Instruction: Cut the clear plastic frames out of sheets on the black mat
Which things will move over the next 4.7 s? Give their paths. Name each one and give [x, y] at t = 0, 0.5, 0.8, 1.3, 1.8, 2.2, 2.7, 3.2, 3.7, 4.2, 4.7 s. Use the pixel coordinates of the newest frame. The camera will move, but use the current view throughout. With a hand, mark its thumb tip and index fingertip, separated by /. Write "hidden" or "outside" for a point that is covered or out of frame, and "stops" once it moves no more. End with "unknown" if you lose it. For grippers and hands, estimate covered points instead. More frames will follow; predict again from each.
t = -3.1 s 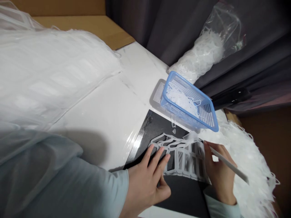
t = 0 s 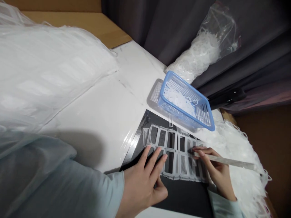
long metal craft knife: [223, 160] [222, 161] [224, 164] [234, 172] [247, 171] [237, 166] [211, 174] [215, 180] [220, 198] [228, 176] [224, 176]
sheet of clear plastic frames: [176, 153] [176, 152] [176, 152] [175, 151] [176, 152] [175, 152] [175, 152] [174, 152] [175, 152] [174, 154] [169, 158]
left hand: [151, 183]/[154, 183] [153, 184]/[154, 184] [151, 189]/[152, 185] [152, 185]/[154, 184] [152, 182]/[155, 183] [152, 193]/[161, 181] [155, 199]/[170, 181] [152, 217]/[167, 184] outside/[166, 186] outside/[166, 186] [153, 217]/[168, 185]
right hand: [199, 152]/[195, 155] [198, 153]/[195, 157] [197, 155]/[195, 157] [210, 148]/[209, 146] [226, 148]/[227, 147] [210, 152]/[208, 153] [185, 170]/[185, 175] [186, 173]/[185, 178] [184, 178]/[181, 178] [201, 152]/[200, 151] [194, 169]/[192, 172]

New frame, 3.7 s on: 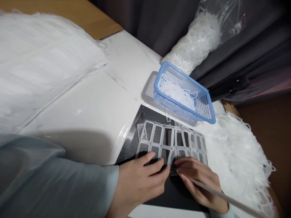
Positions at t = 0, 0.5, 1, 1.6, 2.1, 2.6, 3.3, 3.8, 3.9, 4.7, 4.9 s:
long metal craft knife: [220, 195] [229, 171] [224, 171] [234, 178] [223, 168] [225, 180] [219, 168] [209, 168] [209, 167] [209, 184] [235, 171]
sheet of clear plastic frames: [172, 148] [172, 150] [167, 154] [168, 155] [163, 157] [167, 157] stops
left hand: [149, 216]/[164, 184] outside/[163, 183] [150, 215]/[166, 182] outside/[166, 180] [155, 206]/[161, 190] [155, 204]/[160, 195] [157, 192]/[167, 173] stops
right hand: [182, 174]/[178, 175] [201, 147]/[200, 146] [192, 165]/[190, 169] [196, 157]/[192, 155] [194, 166]/[192, 171] [188, 169]/[183, 169] [190, 159]/[186, 159] [180, 160]/[176, 159] [180, 160]/[177, 159] [181, 158]/[175, 152] [202, 145]/[199, 140]

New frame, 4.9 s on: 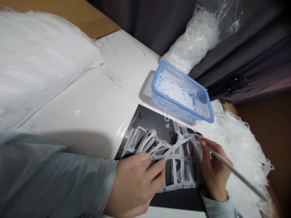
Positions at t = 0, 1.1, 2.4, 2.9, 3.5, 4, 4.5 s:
long metal craft knife: [233, 170] [217, 170] [224, 162] [228, 176] [253, 165] [222, 161] [220, 164]
left hand: [156, 194]/[166, 171] [156, 193]/[165, 172] [155, 194]/[163, 173] [155, 194]/[163, 173] [154, 193]/[164, 172] [155, 185]/[165, 162] [156, 187]/[166, 161]
right hand: [201, 145]/[198, 140] [186, 162]/[181, 161] [193, 158]/[190, 157] [193, 157]/[190, 156] [218, 145]/[217, 144] [193, 156]/[190, 154] [191, 158]/[187, 156]

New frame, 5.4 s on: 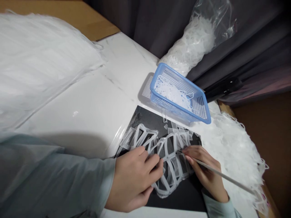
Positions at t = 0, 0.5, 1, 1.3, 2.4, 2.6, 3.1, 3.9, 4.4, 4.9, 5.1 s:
long metal craft knife: [218, 173] [226, 176] [243, 164] [229, 169] [213, 168] [212, 170] [219, 171] [214, 168] [214, 167] stops
sheet of clear plastic frames: [162, 159] [162, 157] [159, 157] [160, 159] [156, 164] stops
left hand: [155, 186]/[164, 162] [154, 186]/[162, 162] [153, 187]/[158, 169] [151, 189]/[156, 171] [145, 193]/[147, 183] stops
right hand: [188, 158]/[183, 156] [196, 149]/[192, 145] [213, 144]/[211, 142] [198, 157]/[195, 154] [184, 156]/[179, 153] [184, 156]/[179, 153] [189, 155]/[184, 151] [185, 156]/[180, 153] stops

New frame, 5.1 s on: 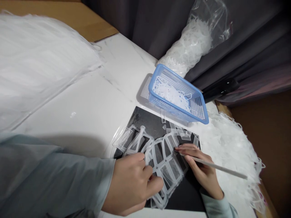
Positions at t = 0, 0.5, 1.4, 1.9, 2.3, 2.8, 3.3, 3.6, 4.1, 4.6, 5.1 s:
long metal craft knife: [212, 165] [211, 171] [254, 169] [269, 171] [218, 152] [209, 151] [209, 169] [208, 167] [210, 178] [209, 185] [205, 187]
sheet of clear plastic frames: [155, 165] [154, 164] [156, 165] [157, 163] [162, 161] [156, 165] stops
single clear plastic frame: hidden hidden [208, 143] [229, 135] [170, 136] [165, 138] stops
left hand: [144, 194]/[146, 183] [144, 192]/[146, 183] [142, 193]/[145, 183] [150, 189]/[149, 185] [163, 157]/[157, 161] [162, 153]/[163, 155] [161, 150]/[161, 156] [161, 149]/[159, 158] [162, 151]/[158, 160] [162, 151]/[160, 157] [157, 152]/[158, 157]
right hand: [185, 156]/[180, 154] [182, 157]/[177, 155] [231, 145]/[226, 142] [254, 151]/[247, 149] [194, 142]/[187, 140] [188, 143]/[182, 143] [178, 157]/[172, 154] [178, 157]/[171, 154] [174, 160]/[169, 155] [174, 163]/[170, 158] [173, 165]/[168, 158]

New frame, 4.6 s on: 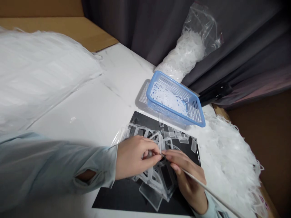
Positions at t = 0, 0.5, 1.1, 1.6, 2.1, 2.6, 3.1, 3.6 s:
long metal craft knife: [205, 187] [201, 189] [206, 182] [200, 186] [202, 187] [200, 192] [206, 189] [244, 162]
sheet of clear plastic frames: [153, 167] [153, 167] [153, 167] [153, 167] [153, 167] [153, 167] [155, 168] [159, 164]
left hand: [160, 154]/[158, 161] [155, 156]/[156, 161] [155, 155]/[156, 162] [155, 156]/[155, 163] [155, 158]/[155, 163] [158, 157]/[156, 158] [153, 157]/[155, 161] [152, 158]/[153, 161]
right hand: [172, 166]/[167, 161] [171, 168]/[165, 161] [170, 165]/[165, 160] [168, 167]/[161, 161] [169, 166]/[162, 160] [169, 168]/[163, 161] [175, 162]/[170, 155] [213, 139]/[208, 138]

